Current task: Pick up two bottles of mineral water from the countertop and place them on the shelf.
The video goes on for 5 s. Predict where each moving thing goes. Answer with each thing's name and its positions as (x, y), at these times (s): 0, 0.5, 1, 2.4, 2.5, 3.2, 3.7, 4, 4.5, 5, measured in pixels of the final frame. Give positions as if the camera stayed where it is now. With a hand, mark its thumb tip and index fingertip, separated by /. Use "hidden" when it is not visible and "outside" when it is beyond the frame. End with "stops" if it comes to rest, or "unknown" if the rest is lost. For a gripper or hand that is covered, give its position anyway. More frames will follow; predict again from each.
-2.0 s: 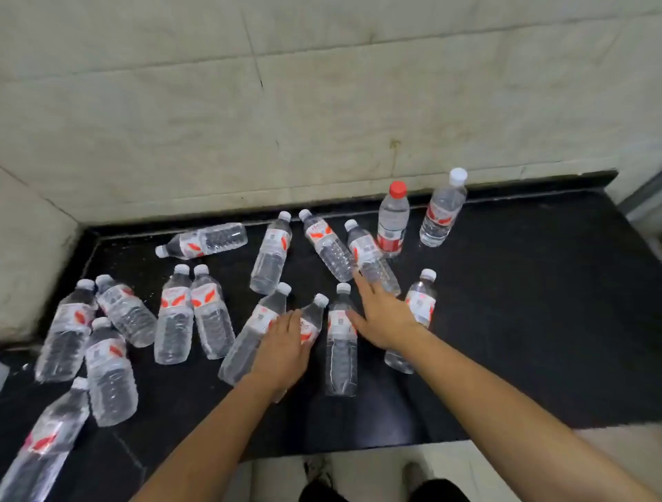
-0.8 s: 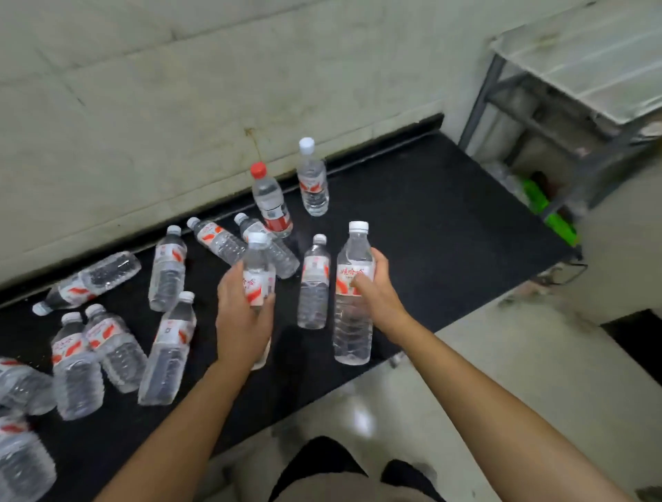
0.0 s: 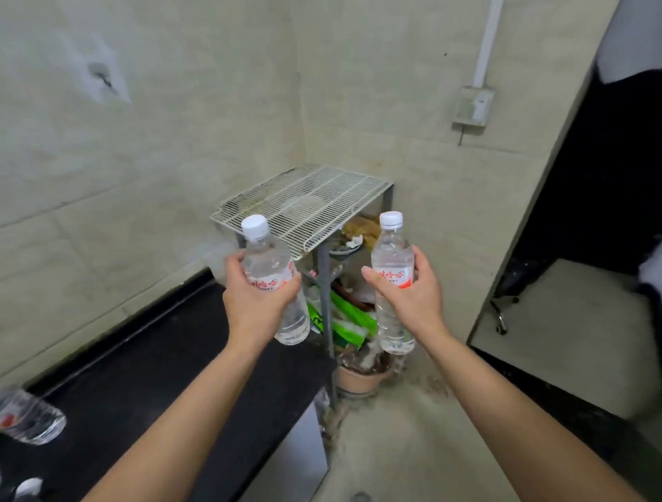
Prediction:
clear water bottle, white cap, red-white label: (275, 282) (320, 157) (299, 151) (235, 165) stops
clear water bottle, white cap, red-white label: (393, 284) (398, 142) (344, 129) (255, 154) stops
left hand: (300, 278)/(260, 254) (337, 144)/(296, 131) (307, 144)/(285, 140) (254, 188)/(237, 183) (253, 187)/(239, 181) (252, 187)/(233, 186) (283, 223)/(253, 233) (276, 281)/(233, 306) outside outside
right hand: (365, 273)/(388, 255) (381, 142)/(396, 132) (331, 139)/(330, 120) (261, 184)/(257, 170) (261, 184)/(257, 169) (276, 194)/(269, 173) (285, 192)/(270, 177) (261, 242)/(230, 222) (196, 473)/(136, 453) outside

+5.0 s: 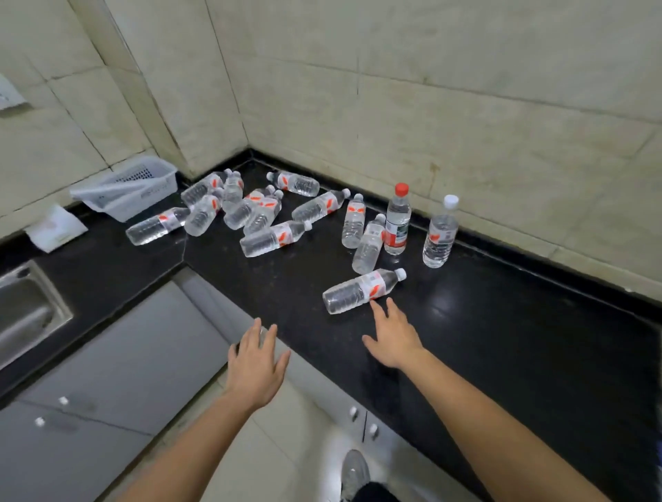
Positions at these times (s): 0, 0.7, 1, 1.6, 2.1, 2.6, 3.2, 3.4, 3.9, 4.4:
clear water bottle, white cap, red-white label: (274, 238) (278, 237) (287, 245) (302, 280) (397, 340) outside outside outside outside outside
clear water bottle, white cap, red-white label: (362, 291) (355, 291) (335, 297) (314, 308) (461, 446) outside hidden hidden hidden outside
left hand: (288, 346)/(273, 321) (268, 246)/(270, 228) (276, 244)/(281, 227) (299, 281)/(298, 269) (396, 359)/(396, 328) outside outside outside outside outside
right hand: (364, 335)/(376, 299) (325, 288)/(374, 282) (298, 291)/(354, 295) (288, 302)/(326, 299) (413, 449)/(484, 451) outside unknown

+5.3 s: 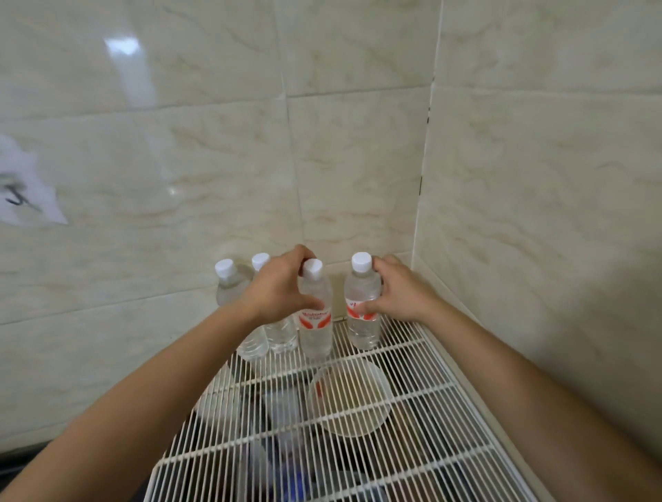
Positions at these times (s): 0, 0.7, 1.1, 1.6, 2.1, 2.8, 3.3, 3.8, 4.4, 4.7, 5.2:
clear water bottle, white cap, red-white label: (314, 311) (305, 294) (305, 294) (305, 297) (306, 284) stops
clear water bottle, white cap, red-white label: (363, 301) (337, 287) stops
left hand: (324, 306)/(313, 265) (310, 276)/(302, 244) (311, 275)/(300, 242) (302, 258)/(297, 244) (292, 255)/(277, 223) outside unknown
right hand: (353, 310)/(359, 264) (334, 294)/(337, 248) (333, 296)/(337, 252) (337, 294)/(342, 253) (347, 276)/(365, 229) outside/(55, 437) unknown

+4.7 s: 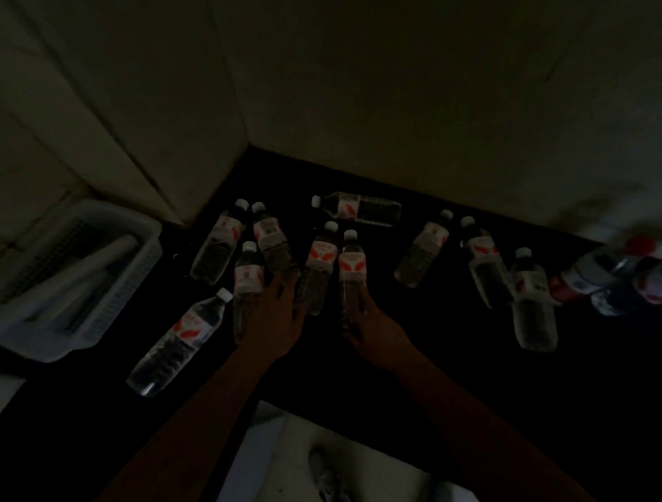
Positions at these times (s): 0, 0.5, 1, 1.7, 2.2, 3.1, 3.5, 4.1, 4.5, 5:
clear water bottle, white cap, red-white label: (318, 269) (319, 280) (325, 288) (616, 315) outside outside outside outside outside outside
clear water bottle, white cap, red-white label: (353, 279) (355, 282) (385, 320) outside hidden hidden outside outside outside outside
left hand: (304, 301)/(294, 273) (320, 325)/(313, 303) (337, 298)/(323, 286) outside/(624, 318) unknown
right hand: (344, 327)/(346, 292) (348, 307)/(369, 285) (374, 350)/(401, 317) outside unknown

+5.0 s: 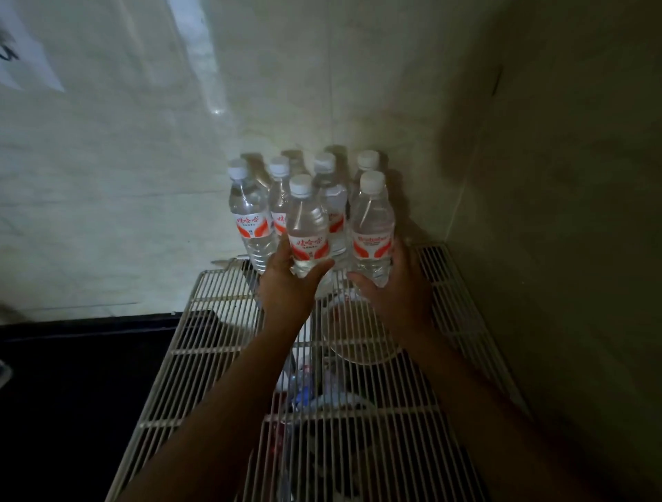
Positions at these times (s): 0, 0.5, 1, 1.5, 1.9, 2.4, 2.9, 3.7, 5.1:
clear water bottle, white cap, red-white label: (308, 234) (312, 234) (315, 235) (316, 236) (318, 236) (330, 238) (331, 237) (332, 236) hidden
left hand: (331, 260)/(300, 235) (333, 258)/(301, 234) (336, 262)/(305, 239) (337, 263)/(307, 238) (329, 274)/(298, 228) (336, 274)/(306, 230) stops
right hand: (345, 271)/(386, 230) (352, 272)/(387, 229) (353, 274)/(384, 230) (359, 274)/(373, 235) (354, 282)/(379, 245) (358, 282)/(383, 244) (365, 288)/(378, 248) (366, 293)/(384, 260) outside

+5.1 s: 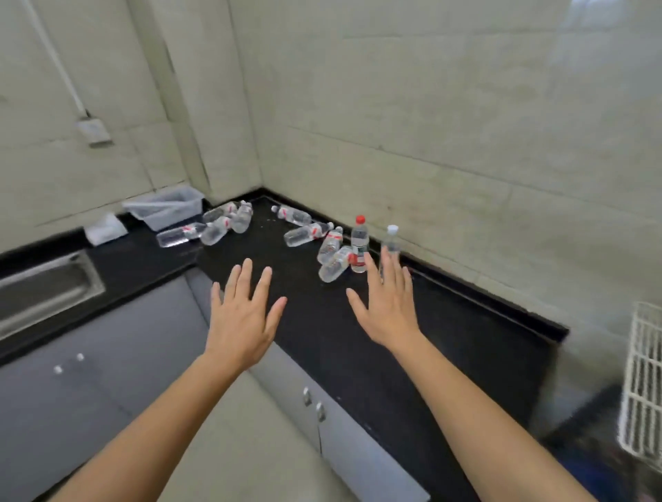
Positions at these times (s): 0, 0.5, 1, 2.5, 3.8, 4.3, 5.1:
clear water bottle, white cap, red-white label: (182, 235) (182, 235) (182, 235) (181, 229) (464, 263) outside outside
clear water bottle, white cap, red-white label: (216, 230) (216, 230) (216, 230) (221, 238) (555, 395) outside outside
left hand: (281, 299)/(264, 275) (204, 261)/(192, 246) (173, 225)/(163, 216) (186, 231)/(183, 221) (481, 271)/(485, 249) outside outside
right hand: (351, 289)/(370, 254) (261, 253)/(271, 230) (219, 219)/(227, 204) (210, 235)/(230, 234) (524, 345)/(592, 388) outside outside

